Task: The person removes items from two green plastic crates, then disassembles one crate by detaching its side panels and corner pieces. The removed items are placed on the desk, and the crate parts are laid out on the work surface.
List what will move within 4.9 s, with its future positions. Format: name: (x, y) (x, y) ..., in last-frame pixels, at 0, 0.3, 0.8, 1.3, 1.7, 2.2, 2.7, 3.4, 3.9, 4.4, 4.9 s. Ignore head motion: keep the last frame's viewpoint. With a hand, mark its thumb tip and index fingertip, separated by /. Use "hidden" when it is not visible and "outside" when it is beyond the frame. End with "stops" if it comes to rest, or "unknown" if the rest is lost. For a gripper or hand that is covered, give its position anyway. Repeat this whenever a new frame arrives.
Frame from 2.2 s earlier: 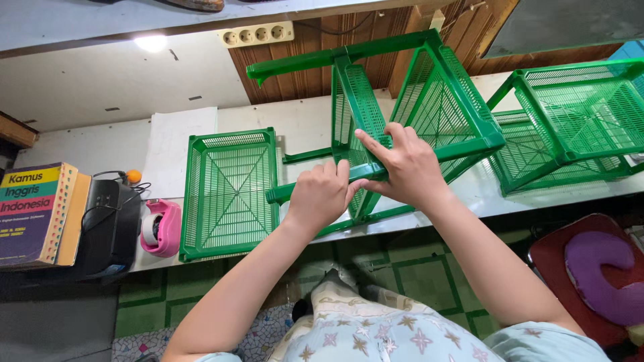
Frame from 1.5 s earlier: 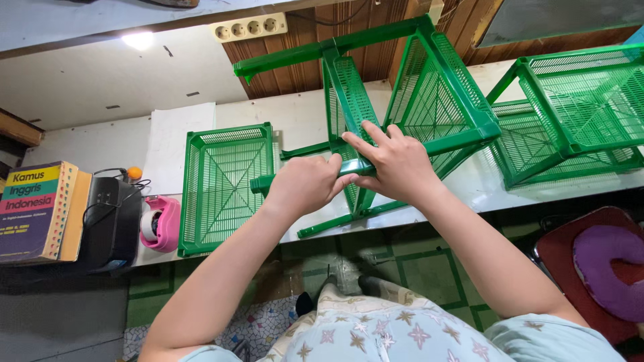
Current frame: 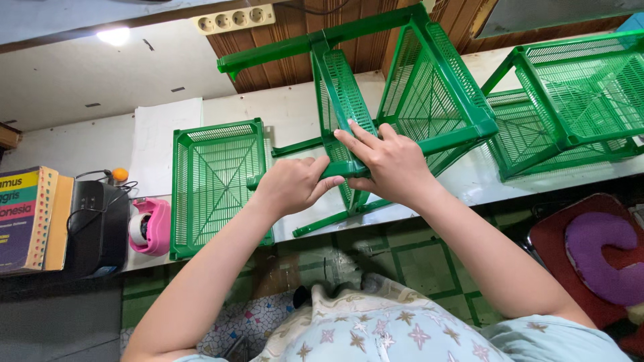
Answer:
green two-tier plastic basket rack: (394, 109) (396, 109) (394, 111) (382, 115) (382, 115) (382, 115) (382, 115) (382, 115) (382, 115) (381, 123) (400, 145)
green plastic corner post: (292, 176) (306, 195) (287, 206) (265, 208) (272, 224) (265, 221) (280, 213) (288, 214) (270, 218) stops
green plastic corner post: (265, 53) (265, 53) (265, 53) (265, 53) (265, 53) (265, 53) (265, 53) (265, 53) (265, 53) (251, 82) (282, 84)
green plastic corner post: (321, 223) (321, 223) (321, 223) (321, 223) (321, 223) (321, 223) (321, 223) (321, 223) (321, 223) (324, 240) (315, 248)
left hand: (339, 182)/(316, 173) (318, 191)/(308, 198) (277, 196)/(287, 186) (262, 219)/(252, 206) (275, 246)/(262, 234) (274, 251)/(266, 233) (295, 236)/(284, 231) (296, 240)/(290, 225) (276, 171)/(262, 147) (284, 109)/(267, 68) (300, 105)/(287, 68)
right hand: (351, 185)/(339, 131) (353, 175)/(343, 132) (350, 179)/(344, 121) (327, 215)/(329, 188) (311, 197)/(314, 185) (292, 198)/(297, 178) (310, 227)/(316, 203) (321, 237)/(317, 220) (352, 176)/(356, 144) (355, 179)/(351, 162) (344, 218)/(347, 197)

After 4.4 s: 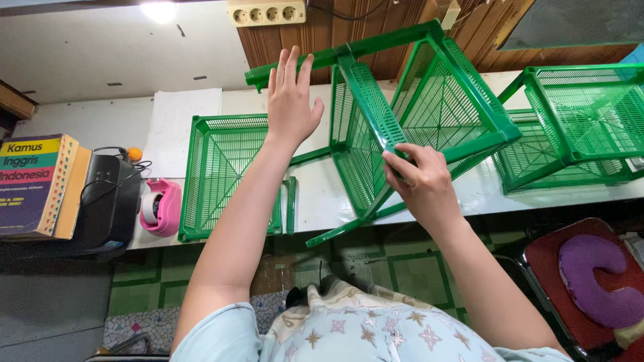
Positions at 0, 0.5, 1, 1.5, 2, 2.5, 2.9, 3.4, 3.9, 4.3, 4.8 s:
green two-tier plastic basket rack: (413, 121) (426, 145) (431, 155) (428, 157) (430, 158) (429, 158) (432, 161) (433, 159) (433, 154) (433, 142) (435, 117)
green plastic corner post: (290, 67) (310, 75) (312, 83) (309, 90) (314, 98) (303, 76) (306, 87) (341, 122) (369, 144) (365, 144) (365, 124)
green plastic corner post: (333, 233) (325, 240) (326, 248) (328, 249) (332, 248) (335, 247) (335, 247) (335, 247) (347, 245) (343, 238) (347, 219)
left hand: (317, 98)/(308, 55) (332, 96)/(325, 58) (354, 96)/(343, 76) (348, 98)/(345, 78) (352, 100)/(339, 86) (327, 89)/(326, 90) (342, 94)/(334, 81) (369, 124)/(342, 118) (405, 156)/(387, 144) (399, 140)/(381, 130) (398, 112)/(379, 106)
right hand: (387, 171)/(386, 154) (373, 207)/(380, 186) (374, 231)/(380, 199) (398, 92)/(374, 67) (385, 96)/(393, 88) (391, 88)/(396, 89) (394, 89)/(399, 88) (398, 89)/(401, 86) (403, 87)/(395, 63) (410, 143)/(414, 97) (404, 177)/(414, 152)

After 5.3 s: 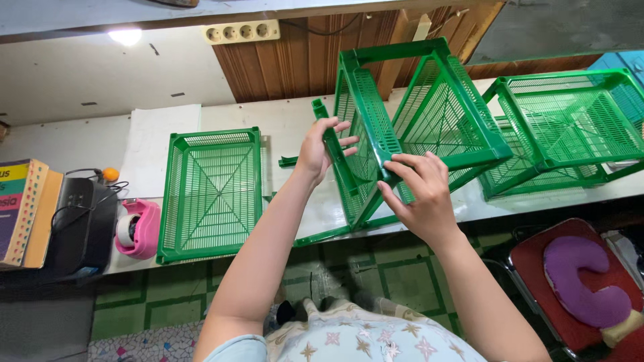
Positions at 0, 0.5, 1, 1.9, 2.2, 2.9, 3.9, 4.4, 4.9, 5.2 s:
green two-tier plastic basket rack: (411, 129) (409, 128) (409, 128) (409, 128) (409, 128) (409, 128) (404, 135) (397, 136) (394, 131) (384, 130)
green plastic corner post: (334, 149) (282, 181) (231, 207) (250, 202) (254, 207) (256, 211) (287, 216) stops
green plastic corner post: (322, 236) (315, 235) (315, 235) (315, 235) (315, 235) (315, 235) (320, 235) (321, 247) (313, 246) (308, 243)
left hand: (328, 119)/(337, 121) (292, 156)/(296, 159) (273, 182)/(269, 191) (282, 242)/(284, 241) (285, 254)/(283, 248) (257, 256)/(253, 247) (341, 243)/(339, 223) (329, 247)/(334, 235) (325, 253)/(330, 237) (319, 257)/(324, 237)
right hand: (382, 185)/(388, 165) (384, 183)/(392, 164) (295, 243)/(302, 213) (290, 201)/(313, 188) (286, 214)/(296, 206) (278, 217)/(288, 208) (390, 233)/(389, 212) (397, 233)/(386, 215) stops

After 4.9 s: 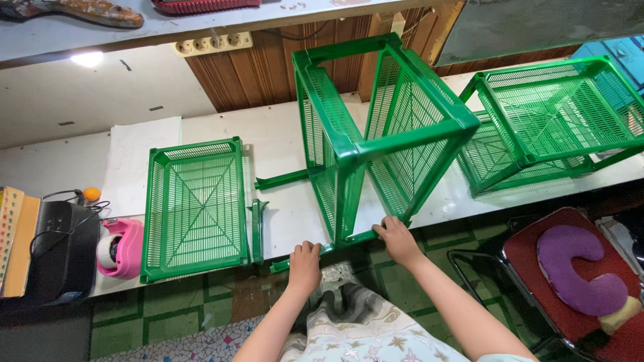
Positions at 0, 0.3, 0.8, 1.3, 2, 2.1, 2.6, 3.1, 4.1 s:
green two-tier plastic basket rack: (374, 136) (363, 136) (361, 122) (355, 102) (351, 110) (350, 108) (349, 116) stops
green plastic corner post: (255, 232) (255, 232) (255, 232) (255, 232) (255, 232) (255, 232) (258, 231) (261, 231) (312, 247)
green plastic corner post: (260, 231) (260, 231) (260, 231) (260, 231) (260, 231) (260, 231) (259, 229) (258, 229) (319, 244)
green plastic corner post: (301, 257) (294, 255) (285, 237) (275, 200) (267, 177) (265, 175) (265, 168) stops
left hand: (314, 263)/(318, 247) (307, 268)/(311, 247) (299, 251)/(304, 227) (287, 209)/(292, 194) (278, 187)/(287, 170) (277, 183)/(289, 166) (261, 227)/(252, 208) (277, 247)/(276, 227) (323, 245)/(311, 220)
right hand: (383, 238)/(374, 228) (385, 238)/(371, 226) (390, 226)/(368, 212) (378, 190)/(361, 182) (380, 172)/(357, 163) (378, 170)/(356, 161) (357, 178)/(348, 162) (306, 248)/(296, 237) (332, 253)/(331, 238)

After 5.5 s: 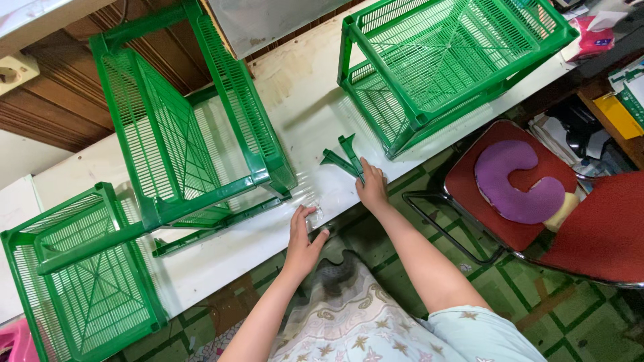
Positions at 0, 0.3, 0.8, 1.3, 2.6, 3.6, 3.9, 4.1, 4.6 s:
green two-tier plastic basket rack: (191, 126) (191, 126) (191, 126) (196, 137) (217, 174) (215, 168) (216, 169) (213, 169) (207, 172)
green plastic corner post: (344, 166) (342, 168) (344, 191) stops
green plastic corner post: (93, 248) (93, 248) (93, 248) (100, 246) (153, 300) (155, 294) (174, 295) (188, 306) (163, 321)
left hand: (326, 232)/(313, 209) (314, 237)/(301, 213) (205, 254)/(187, 245) (144, 234)/(125, 220) (205, 285)/(173, 283) (204, 287)/(177, 282) (208, 283)/(190, 283) (213, 297)/(206, 301) (162, 315)/(179, 283)
right hand: (359, 181)/(363, 158) (355, 182)/(363, 156) (291, 204)/(286, 185) (202, 225)/(183, 202) (203, 297)/(168, 249) (221, 282)/(175, 245) (219, 281)/(174, 243) (212, 280)/(171, 244) (215, 284)/(168, 230)

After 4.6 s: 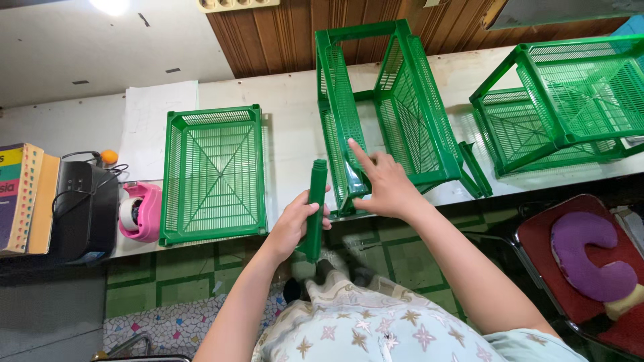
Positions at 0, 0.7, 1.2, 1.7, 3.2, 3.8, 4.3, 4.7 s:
green plastic corner post: (316, 209) (351, 199) (371, 158) (431, 172) (458, 165) (474, 169) stops
left hand: (314, 205)/(327, 189) (289, 173)/(348, 189) (320, 171)/(358, 155) (392, 184)/(422, 169) (411, 177)/(408, 148) (300, 176)/(297, 159) (317, 223)/(313, 204) (307, 227)/(315, 213)
right hand: (356, 202)/(352, 140) (390, 180)/(388, 169) (386, 200)/(393, 189) (424, 210)/(438, 193) (460, 180)/(473, 165) (442, 174)/(447, 155) (421, 195)/(466, 181) (418, 193)/(444, 178)

